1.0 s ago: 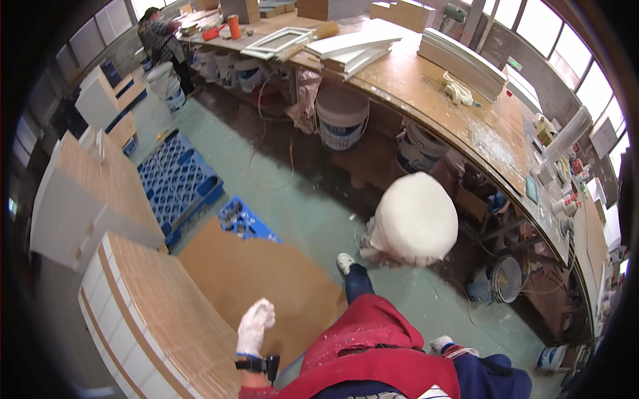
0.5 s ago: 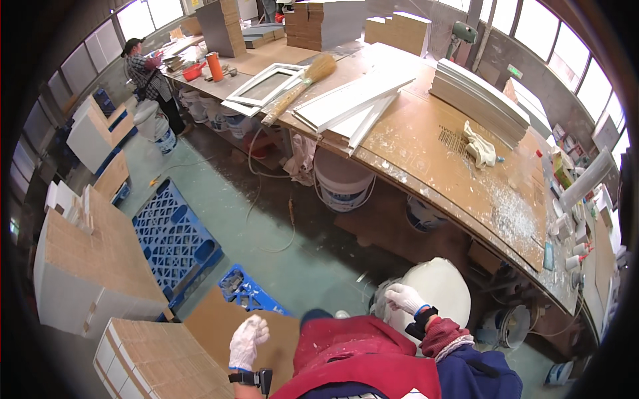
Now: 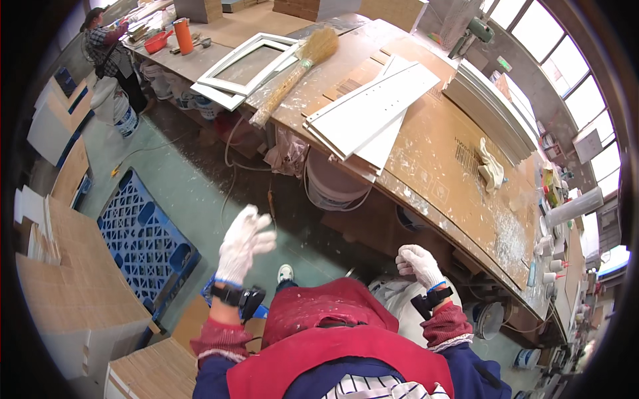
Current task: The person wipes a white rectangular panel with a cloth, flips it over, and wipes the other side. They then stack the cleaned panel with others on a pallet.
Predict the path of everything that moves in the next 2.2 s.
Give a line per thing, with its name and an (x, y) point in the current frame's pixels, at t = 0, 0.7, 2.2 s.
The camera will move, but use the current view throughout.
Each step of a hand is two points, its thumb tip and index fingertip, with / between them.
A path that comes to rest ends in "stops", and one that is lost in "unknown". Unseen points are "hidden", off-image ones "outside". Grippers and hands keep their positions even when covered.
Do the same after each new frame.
stack of white rectangular panels: (372, 110) (376, 105) (370, 128)
left hand: (249, 217)/(255, 210) (291, 127)/(299, 128) (351, 157)/(346, 162)
right hand: (404, 250)/(401, 250) (438, 92)/(434, 95) (398, 47)/(394, 61)

